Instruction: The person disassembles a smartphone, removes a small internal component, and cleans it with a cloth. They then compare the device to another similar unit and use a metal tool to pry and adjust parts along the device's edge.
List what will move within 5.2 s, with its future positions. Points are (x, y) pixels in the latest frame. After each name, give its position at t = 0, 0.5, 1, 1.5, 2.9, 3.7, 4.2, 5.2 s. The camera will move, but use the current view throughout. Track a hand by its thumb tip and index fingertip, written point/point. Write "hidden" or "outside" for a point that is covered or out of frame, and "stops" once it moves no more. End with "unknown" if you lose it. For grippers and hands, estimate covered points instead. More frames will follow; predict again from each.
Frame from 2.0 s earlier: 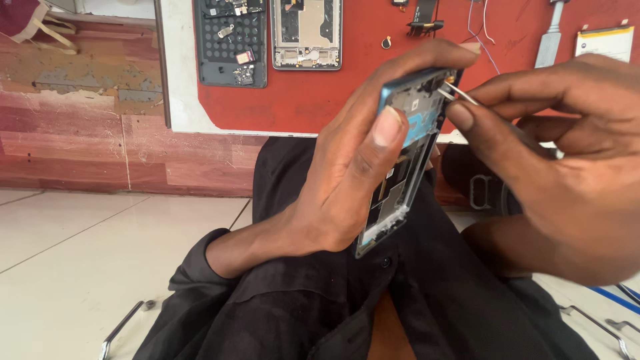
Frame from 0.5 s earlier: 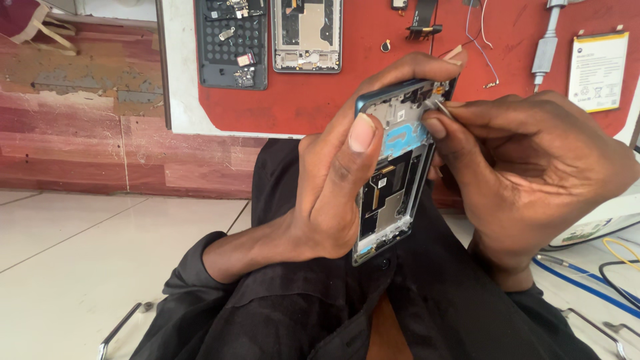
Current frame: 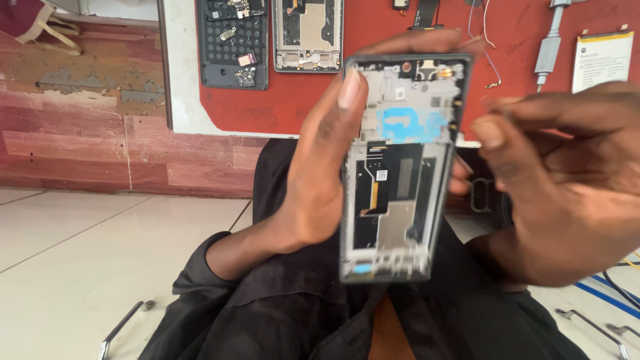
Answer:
blue-edged smartphone frame: (400, 168) (411, 208) (410, 208) (422, 216) (426, 186) (411, 164) (402, 112) (408, 96)
metal tweezers: (520, 130) (563, 113) (555, 107) (547, 108) (505, 141) (504, 141) (502, 140) (508, 150)
small square metal phone component: (428, 70) (475, 89) (468, 89) (466, 92) hidden (432, 62) (400, 8) hidden
left hand: (341, 75)/(432, 64) (364, 76)/(479, 91) (357, 80)/(469, 92) (342, 69)/(448, 99) (384, 104)/(484, 39) (343, 113)/(401, 64) (343, 73)/(361, 27) (377, 33)/(364, 2)
right hand: (487, 108)/(520, 112) (541, 150)/(544, 121) (542, 139)/(518, 114) (545, 121)/(522, 111) (470, 144)/(480, 136) (500, 133)/(523, 121) (452, 147)/(459, 144) (446, 125)/(462, 121)

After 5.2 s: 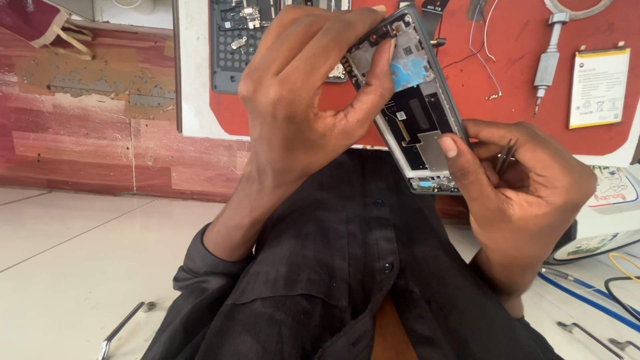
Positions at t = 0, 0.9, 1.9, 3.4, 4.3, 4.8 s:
blue-edged smartphone frame: (412, 105) (420, 123) (384, 106) (403, 93) stops
metal tweezers: (505, 158) (529, 140) (418, 112) (387, 167) stops
left hand: (385, 47)/(374, 18) (325, 57)/outside (332, 94)/(377, 57) (321, 98)/(399, 130) (320, 108)/(402, 115) (323, 112)/(400, 122)
right hand: (447, 133)/(462, 130) (469, 136)/(475, 135) (404, 99)/(420, 85) (361, 157)/(373, 135) (357, 163)/(369, 142) (360, 161)/(376, 141)

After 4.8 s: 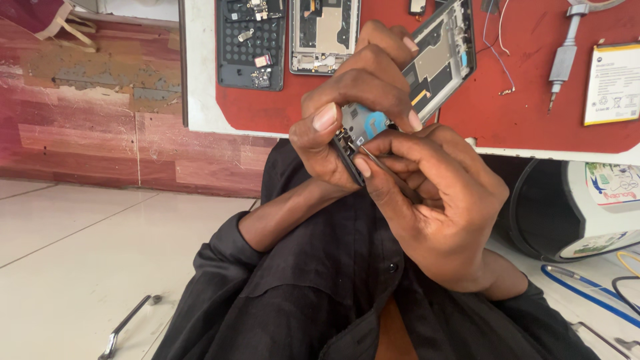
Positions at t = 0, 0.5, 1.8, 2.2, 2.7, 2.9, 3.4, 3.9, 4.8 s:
blue-edged smartphone frame: (405, 92) (420, 106) (422, 169) (426, 173) (424, 172) (422, 164) (420, 165) (388, 182) (392, 182)
metal tweezers: (390, 174) (399, 152) (465, 183) (467, 190) (471, 188) (471, 182) (471, 165) (471, 147) (450, 126)
left hand: (326, 114)/(406, 124) (333, 122)/(394, 101) (370, 201)/(440, 125) (391, 193)/(441, 151) (372, 183)/(424, 132) (359, 174)/(414, 121) (363, 144)/(416, 100) (327, 44)/(399, 104) (344, 51)/(407, 100)
right hand: (364, 163)/(381, 143) (378, 148)/(397, 132) (401, 202)/(410, 207) (404, 208)/(412, 214) (409, 206)/(410, 211) (404, 195)/(406, 196) (393, 174)/(399, 171) (439, 129)/(450, 105) (416, 111)/(422, 88)

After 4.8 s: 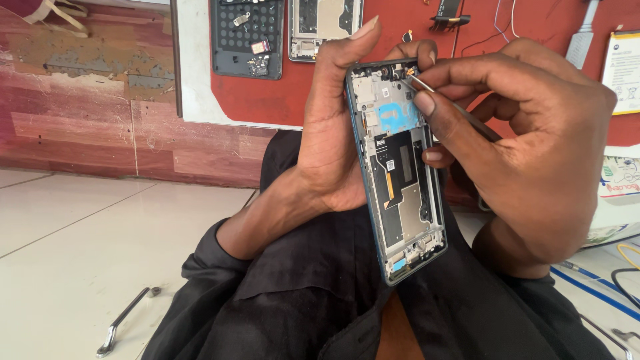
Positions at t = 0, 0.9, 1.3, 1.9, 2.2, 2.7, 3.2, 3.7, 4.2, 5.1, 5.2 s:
blue-edged smartphone frame: (397, 170) (391, 159) (387, 155) (407, 166) (405, 156) (400, 154) (392, 141) (392, 125) (404, 137) (403, 129) (404, 129)
metal tweezers: (460, 110) (462, 116) (449, 114) (474, 119) (495, 130) (504, 127) (514, 124) (520, 132) (530, 155) (551, 167) (550, 167)
small square metal phone component: (399, 72) (405, 85) (402, 84) (418, 94) (421, 95) (418, 94) (468, 99) (457, 105) (450, 118) (465, 132) (465, 129)
left hand: (349, 30)/(415, 83) (378, 50)/(444, 35) (385, 48)/(449, 60) (410, 46)/(467, 53) (395, 54)/(459, 52) (386, 49)/(451, 49) (408, 75)/(440, 85) (441, 128)/(442, 107) (426, 124)/(434, 116) (443, 130)/(453, 125) (444, 128)/(454, 121)
right hand: (425, 94)/(431, 69) (430, 94)/(436, 77) (425, 93)/(436, 82) (435, 106)/(467, 84) (411, 103)/(448, 84) (417, 106)/(443, 90) (483, 94)/(471, 101) (477, 121)/(462, 119) (461, 127)/(472, 121) (464, 151)/(488, 130) (458, 147)/(488, 127)

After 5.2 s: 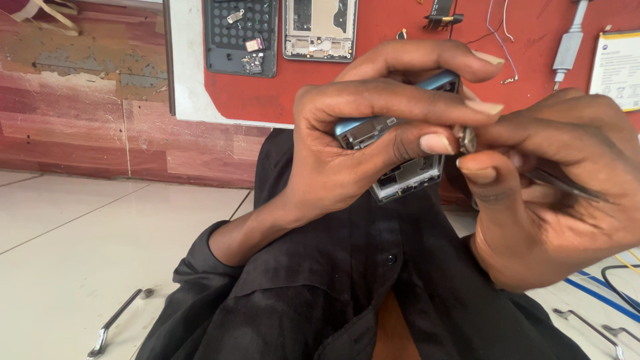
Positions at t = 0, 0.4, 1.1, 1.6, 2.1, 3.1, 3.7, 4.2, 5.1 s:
blue-edged smartphone frame: (402, 140) (402, 139) (406, 168) (410, 188) (376, 148) (335, 120) (347, 141) (351, 133) (326, 91)
metal tweezers: (553, 181) (562, 183) (551, 49) hidden hidden (437, 78) (472, 65) (538, 41) (538, 41)
small square metal phone component: (466, 140) (469, 132) (476, 123) (475, 159) (419, 67) (352, 24) (386, 65) (367, 62) (334, 37)
left hand: (444, 140)/(455, 133) (441, 130)/(456, 117) (440, 122)/(471, 119) (455, 146)/(483, 139) (402, 71)/(421, 56) (338, 32)/(362, 20) (379, 68)/(393, 51) (367, 67)/(370, 51) (338, 45)/(342, 23)
right hand: (458, 158)/(489, 136) (459, 151)/(492, 127) (558, 2)/outside (582, 26)/outside (529, 82)/(556, 31) (415, 95)/(417, 66) (404, 70)/(412, 33) (391, 82)/(410, 15) outside

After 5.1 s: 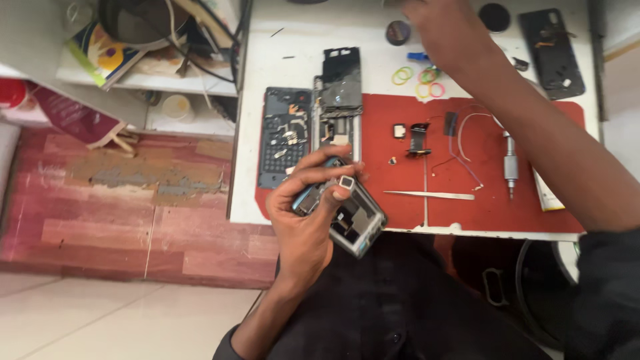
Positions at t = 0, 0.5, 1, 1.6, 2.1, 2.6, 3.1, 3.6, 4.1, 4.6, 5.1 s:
blue-edged smartphone frame: (342, 210) (341, 216) (353, 222) (350, 215) (353, 220) (356, 220) (359, 220) (353, 216) (359, 224) (358, 222) (354, 218)
small stained white cloth: (383, 111) (373, 181) (362, 194) (376, 234) (377, 232) (382, 222) (378, 216) (376, 228) (390, 221) (376, 210) (383, 210)
left hand: (348, 187)/(349, 174) (358, 193)/(354, 182) (350, 195)/(351, 191) (372, 212)/(376, 217) (367, 207)/(369, 205) (370, 206)/(368, 206) (367, 204)/(364, 198) (371, 203)/(364, 207) (365, 218)/(366, 209) (368, 208)/(365, 211) (373, 207)/(369, 218)
right hand: (417, 20)/(394, 3) (396, 182)/(402, 166) (381, 212)/(358, 200) (386, 218)/(387, 199) (385, 213)/(379, 194) (384, 200)/(374, 188) (385, 195)/(373, 187) (380, 208)/(374, 198) (401, 211)/(401, 194) (374, 219)/(379, 206) (377, 228)/(382, 222)

